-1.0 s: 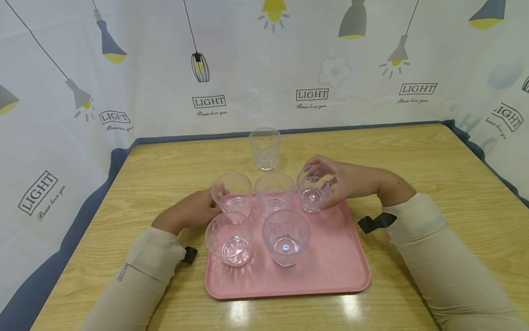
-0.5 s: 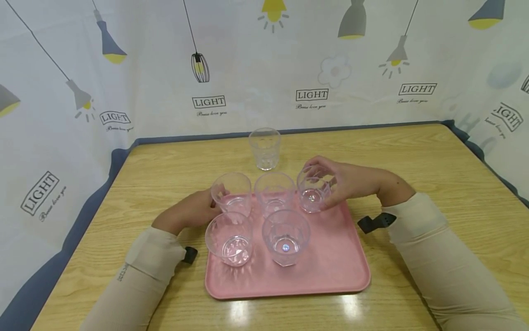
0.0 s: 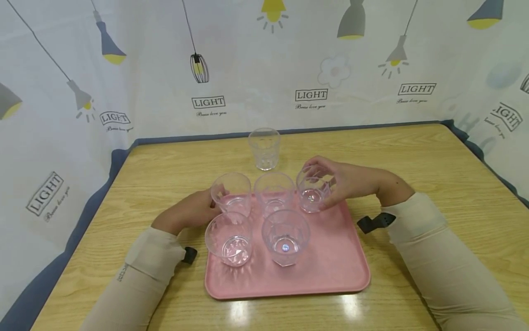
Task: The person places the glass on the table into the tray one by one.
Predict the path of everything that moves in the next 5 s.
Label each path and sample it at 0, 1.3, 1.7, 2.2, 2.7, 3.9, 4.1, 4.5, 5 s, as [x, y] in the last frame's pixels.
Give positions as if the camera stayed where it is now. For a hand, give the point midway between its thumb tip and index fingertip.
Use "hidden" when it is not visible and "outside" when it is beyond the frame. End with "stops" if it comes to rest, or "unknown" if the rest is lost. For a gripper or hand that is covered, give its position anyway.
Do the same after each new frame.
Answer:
right hand: [310, 188] [309, 189] [308, 194] [309, 195] [309, 193] [304, 172] [305, 162] [305, 149] [297, 140]

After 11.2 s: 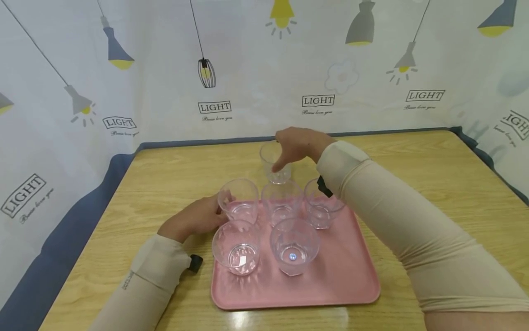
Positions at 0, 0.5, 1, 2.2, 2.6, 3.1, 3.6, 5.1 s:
clear plastic glass: [276, 163] [276, 150] [280, 138] [287, 148] [306, 164] [327, 188] [336, 204] [345, 236]
right hand: [275, 155] [275, 145] [279, 132] [284, 138] [302, 151] [321, 175] [331, 193] [335, 228]

